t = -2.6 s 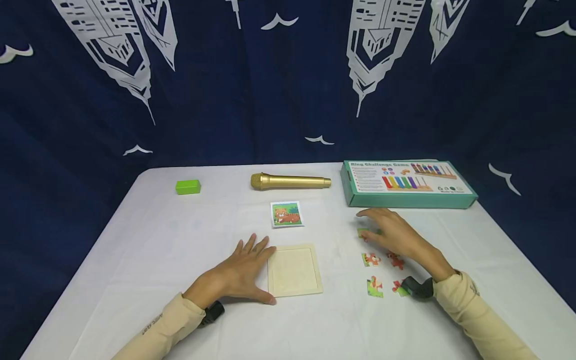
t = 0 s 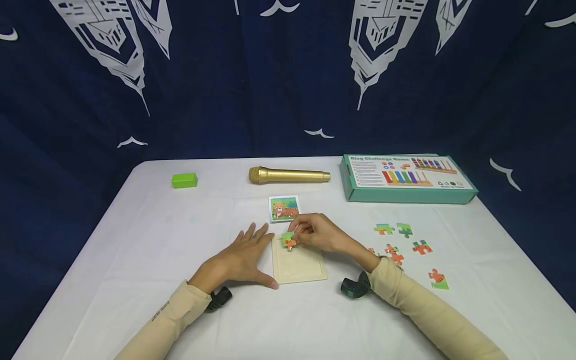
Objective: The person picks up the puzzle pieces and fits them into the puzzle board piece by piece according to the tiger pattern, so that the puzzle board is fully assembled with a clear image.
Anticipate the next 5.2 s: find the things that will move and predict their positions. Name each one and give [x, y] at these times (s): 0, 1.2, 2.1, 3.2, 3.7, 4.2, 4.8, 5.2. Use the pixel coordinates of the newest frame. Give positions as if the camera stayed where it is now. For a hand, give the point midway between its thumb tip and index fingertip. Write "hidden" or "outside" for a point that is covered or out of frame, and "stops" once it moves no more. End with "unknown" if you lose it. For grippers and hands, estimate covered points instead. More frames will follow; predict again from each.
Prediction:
green and orange edge puzzle piece: [384, 229] [384, 229] hidden [384, 228] [384, 228] [382, 225] [361, 222] [339, 223]
right hand: [300, 236] [294, 242] [353, 225] [397, 230] [398, 230] [396, 227] [374, 223] [353, 220]

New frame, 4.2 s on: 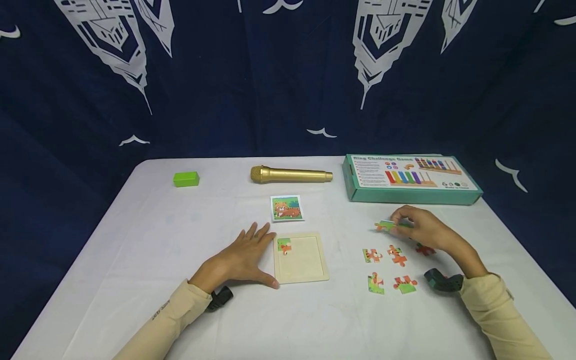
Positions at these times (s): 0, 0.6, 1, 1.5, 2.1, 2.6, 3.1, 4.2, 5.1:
green and orange edge puzzle piece: [385, 226] [363, 222] [341, 224] [319, 233] [303, 241] [297, 243] stops
right hand: [399, 228] [377, 224] [356, 221] [331, 230] [314, 239] [308, 242] [309, 239] [309, 241] [311, 244]

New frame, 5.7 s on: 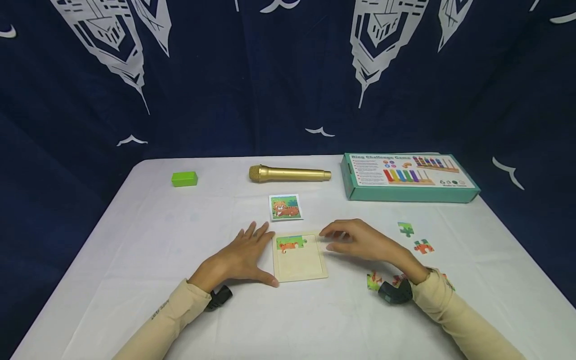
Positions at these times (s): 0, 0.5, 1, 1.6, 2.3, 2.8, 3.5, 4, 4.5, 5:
green foliage corner puzzle piece: [406, 229] [406, 229] [406, 229] [406, 229] [406, 228] [407, 227] [405, 227] [404, 223] [403, 223] [392, 224]
right hand: [330, 242] [365, 235] [386, 228] [402, 225] [411, 229] [412, 230] [411, 229] [411, 224] [411, 222] [400, 225]

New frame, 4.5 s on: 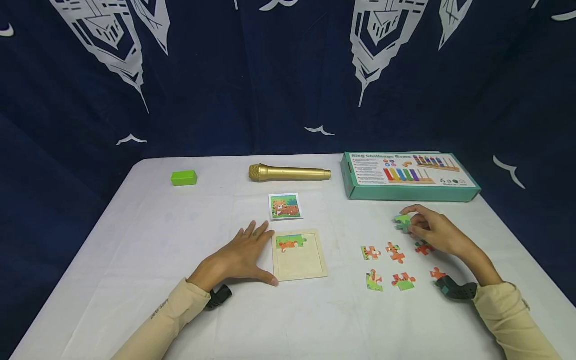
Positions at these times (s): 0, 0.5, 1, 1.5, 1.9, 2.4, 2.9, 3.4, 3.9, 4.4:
green foliage corner puzzle piece: [403, 222] [392, 224] [382, 225] [371, 226] [364, 225] [354, 225] [345, 227] [339, 229] [332, 229] [327, 232]
right hand: [411, 221] [400, 225] [390, 226] [381, 227] [373, 226] [364, 226] [355, 227] [348, 229] [341, 229] [336, 232]

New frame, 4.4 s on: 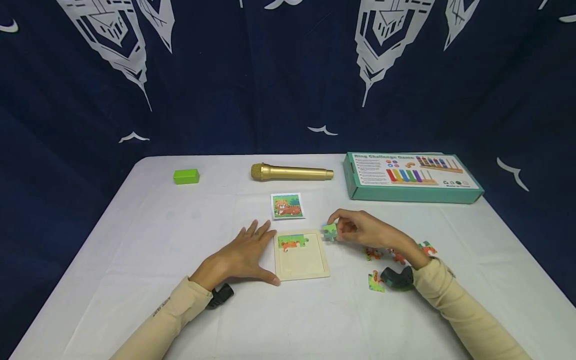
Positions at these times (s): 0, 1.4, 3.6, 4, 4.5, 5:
green foliage corner puzzle piece: [329, 232] [318, 239] [312, 240] stops
right hand: [339, 232] [326, 239] [319, 241] stops

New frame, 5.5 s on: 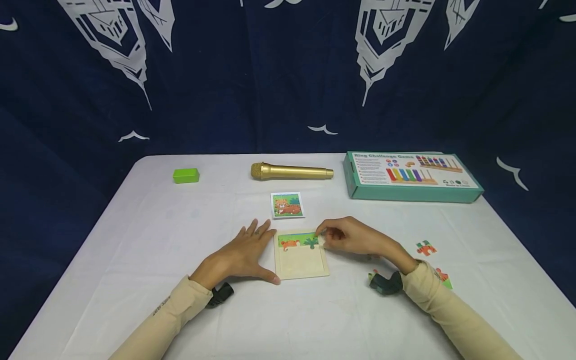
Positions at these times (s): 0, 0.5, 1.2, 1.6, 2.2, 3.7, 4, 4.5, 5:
tiger face puzzle piece: [372, 257] [372, 257] [372, 257] [372, 253] [371, 251] [361, 238] [351, 236] [336, 237] [324, 238]
right hand: [327, 241] [355, 240] [377, 250] [380, 254] [381, 252] [370, 235] [361, 233] [347, 235] [337, 236]

